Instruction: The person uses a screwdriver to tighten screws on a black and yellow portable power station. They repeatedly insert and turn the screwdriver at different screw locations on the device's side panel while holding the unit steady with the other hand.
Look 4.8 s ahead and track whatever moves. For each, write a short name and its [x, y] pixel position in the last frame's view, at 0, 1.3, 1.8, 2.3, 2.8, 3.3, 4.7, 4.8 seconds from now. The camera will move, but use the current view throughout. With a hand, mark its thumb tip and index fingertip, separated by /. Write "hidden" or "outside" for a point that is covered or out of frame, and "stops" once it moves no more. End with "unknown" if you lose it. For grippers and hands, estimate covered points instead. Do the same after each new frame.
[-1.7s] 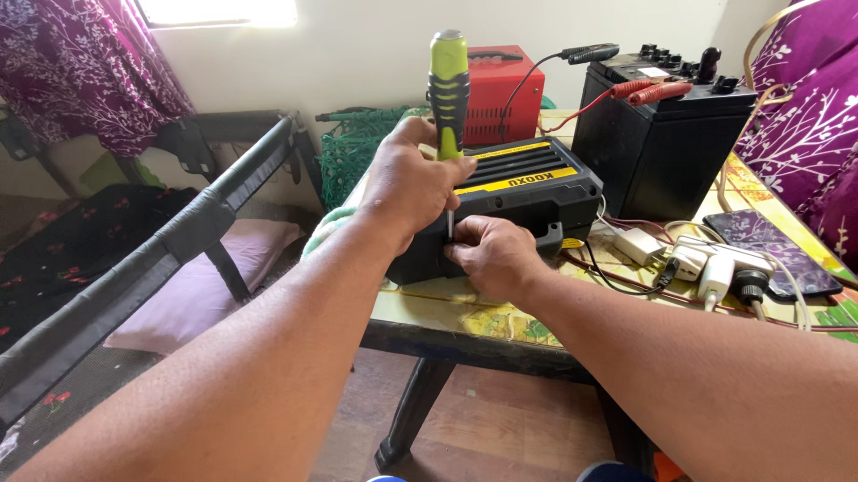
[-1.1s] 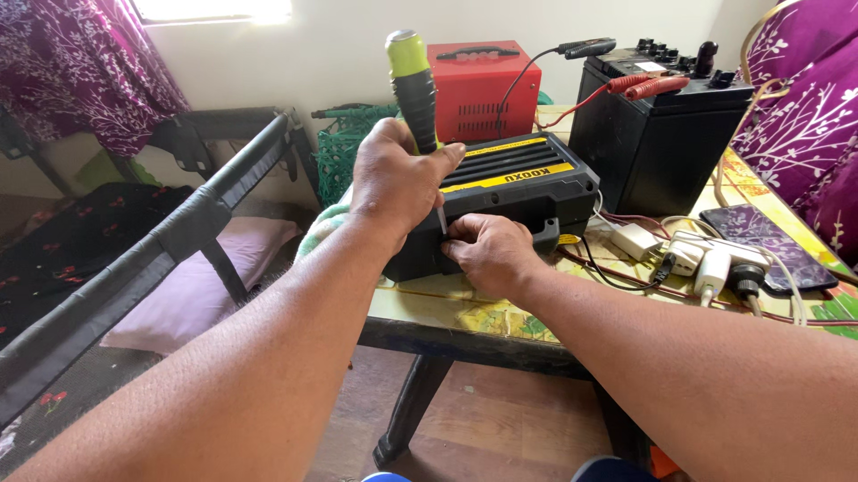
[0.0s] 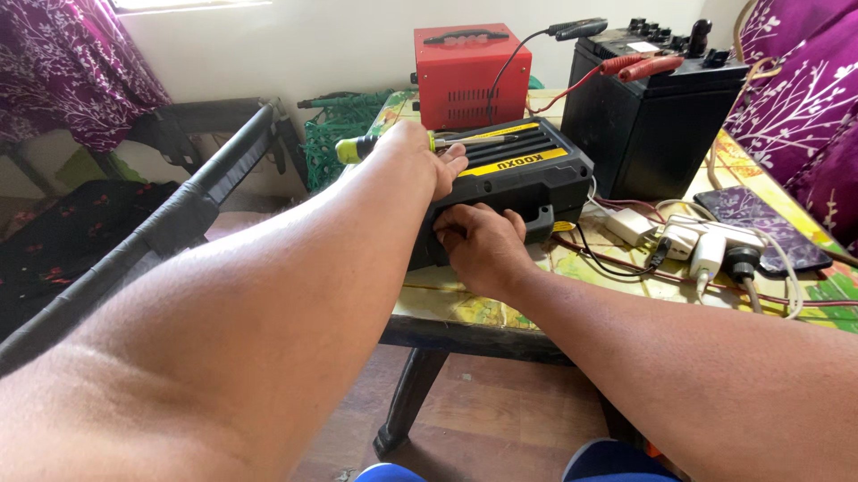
green and black screwdriver: [426, 142] [461, 162] [456, 163] [460, 158] stops
green and white striped cloth: [317, 220] [317, 220] [317, 220] [317, 220] [335, 251] [333, 216] [452, 260] [451, 262]
small metal screw: hidden hidden hidden hidden [449, 218] [452, 203] stops
left hand: [415, 134]/[428, 147] [441, 177]/[426, 141] [445, 178]/[417, 152] [456, 178]/[428, 146] [333, 214]/[297, 203] [349, 173]/[340, 185] [437, 188]/[447, 199] [438, 184]/[445, 190]
right hand: [443, 236]/[437, 233] [442, 233]/[440, 231] [439, 235]/[438, 231] [443, 224]/[440, 217] [448, 215]/[447, 217] [460, 195]/[453, 193] [455, 192]/[444, 193] [456, 195]/[445, 192]

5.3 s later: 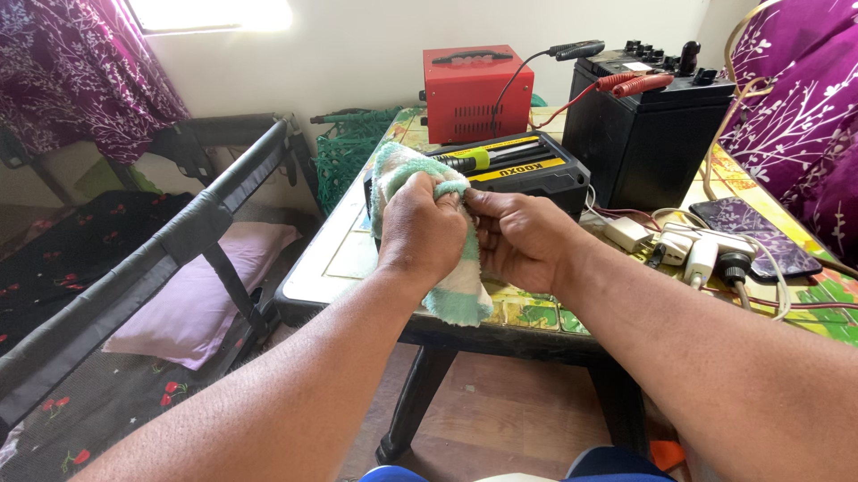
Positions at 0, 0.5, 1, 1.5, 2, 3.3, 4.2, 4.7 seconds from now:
green and white striped cloth: [453, 248] [453, 241] [449, 246] [443, 257] [458, 248] [451, 254] [400, 271] [405, 283]
small metal screw: hidden hidden hidden hidden hidden hidden [475, 197] [453, 198]
left hand: [453, 190]/[443, 189] [427, 196]/[435, 189] [442, 171]/[439, 177] [447, 187]/[448, 182] [448, 186]/[461, 186] [451, 170]/[457, 176] [401, 167]/[401, 180] [420, 190]/[421, 188]
right hand: [471, 186]/[450, 200] [477, 184]/[467, 188] [466, 179]/[457, 180] [468, 181]/[448, 186] [463, 183]/[450, 189] [469, 172]/[464, 181] [480, 194]/[475, 188] [466, 198]/[458, 193]

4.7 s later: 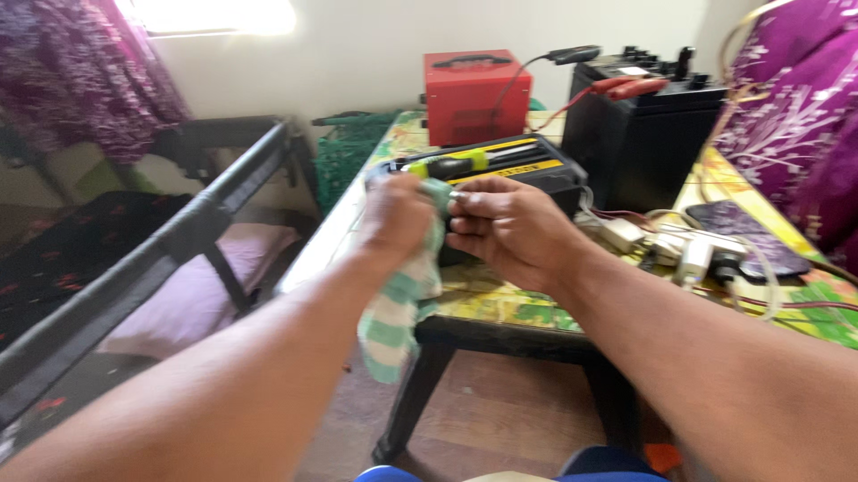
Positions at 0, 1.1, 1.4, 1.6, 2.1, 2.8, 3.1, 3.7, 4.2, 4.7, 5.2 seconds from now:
green and black screwdriver: [472, 161] [472, 161] [472, 161] [472, 161] [477, 154] [338, 227] [353, 245] [383, 191] stops
green and white striped cloth: [408, 278] [364, 286] stops
small metal screw: [456, 195] [478, 213] [480, 214] [485, 216] [487, 226] [473, 217] [458, 220] [453, 227] [448, 228] stops
left hand: [423, 187]/[424, 185] [441, 215]/[434, 195] [440, 215]/[438, 203] [417, 200]/[408, 180] [446, 182]/[415, 158] [268, 197]/[297, 199] [356, 181]/[340, 185] [422, 210]/[396, 184] stops
right hand: [469, 196]/[461, 190] [486, 206]/[489, 202] [488, 205]/[488, 204] [490, 211]/[487, 207] [489, 216]/[487, 214] [477, 210]/[475, 209] [460, 214]/[458, 206] [457, 224]/[453, 215] [453, 233]/[448, 220] [453, 232]/[448, 227] [449, 239]/[452, 230]

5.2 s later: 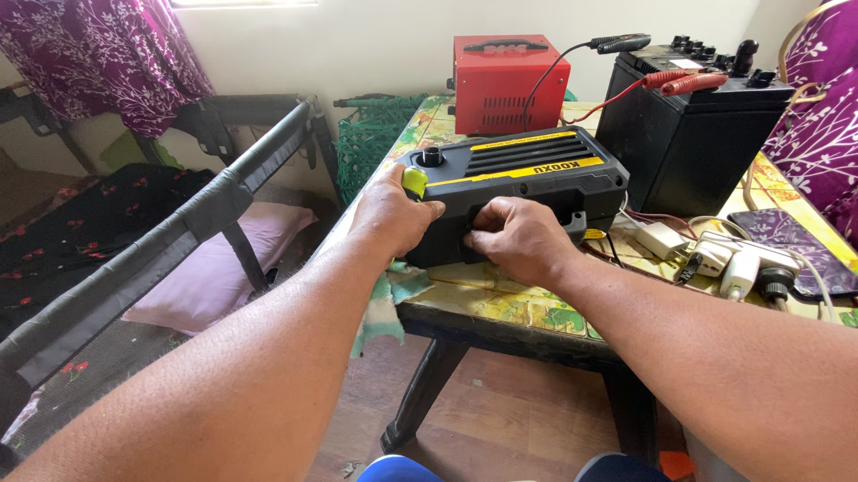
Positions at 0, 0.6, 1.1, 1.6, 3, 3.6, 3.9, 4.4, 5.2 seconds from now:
green and black screwdriver: [413, 187] [429, 137] [453, 131] [458, 126] [464, 122] [463, 123] [462, 123] [461, 123] [474, 125]
left hand: [443, 210]/[413, 182] [423, 47]/[420, 55] [459, 43]/[456, 45] [462, 41]/[461, 44] [479, 40]/[478, 40] [478, 44]/[474, 45] [478, 44]/[473, 45] [474, 44]/[470, 41] [500, 51]/[489, 45]

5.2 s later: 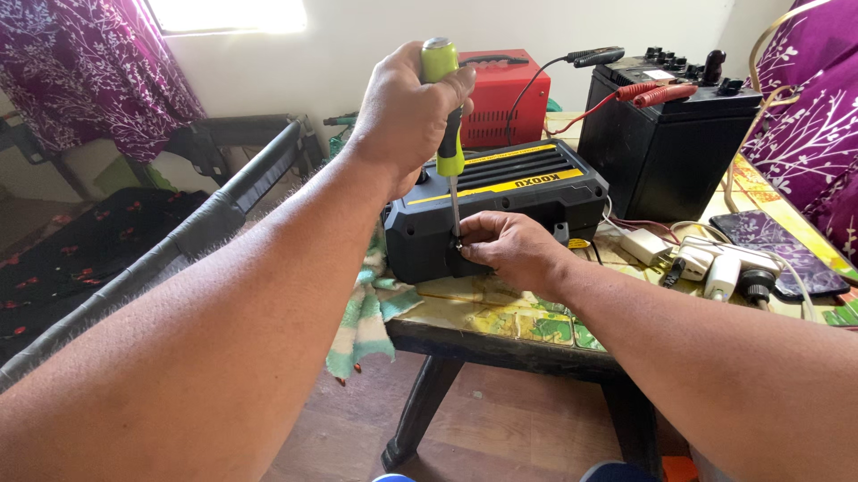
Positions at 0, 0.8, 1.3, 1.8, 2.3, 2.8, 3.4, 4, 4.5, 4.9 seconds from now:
left hand: [472, 70]/[463, 64] [464, 70]/[459, 66] [476, 93]/[439, 67] [464, 86]/[448, 74] [463, 84]/[437, 74] [468, 89]/[442, 83] [466, 93]/[437, 87] [451, 89]/[423, 83] [451, 92]/[420, 76] [444, 106]/[409, 84]

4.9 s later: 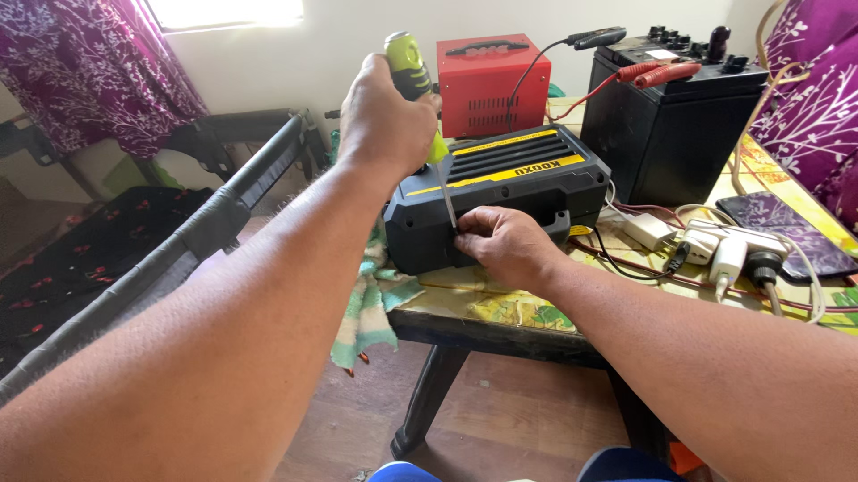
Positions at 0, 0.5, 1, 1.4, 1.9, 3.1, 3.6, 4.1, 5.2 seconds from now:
green and black screwdriver: [433, 138] [453, 135] [441, 139] [441, 140] [441, 139] [448, 136] [450, 139] [452, 134] [446, 138]
left hand: [438, 99]/[402, 79] [482, 90]/[443, 82] [453, 82]/[427, 69] [452, 83]/[434, 72] [455, 75]/[435, 69] [467, 78]/[435, 19] [477, 70]/[446, 56] [474, 73]/[441, 59] [478, 65]/[442, 52]
right hand: [456, 242]/[449, 236] [452, 231]/[450, 233] [453, 238]/[448, 235] [454, 249]/[449, 238] [453, 243]/[448, 237] [454, 193]/[460, 160] [445, 199]/[440, 201] [442, 203]/[447, 204] [446, 216]/[457, 214]

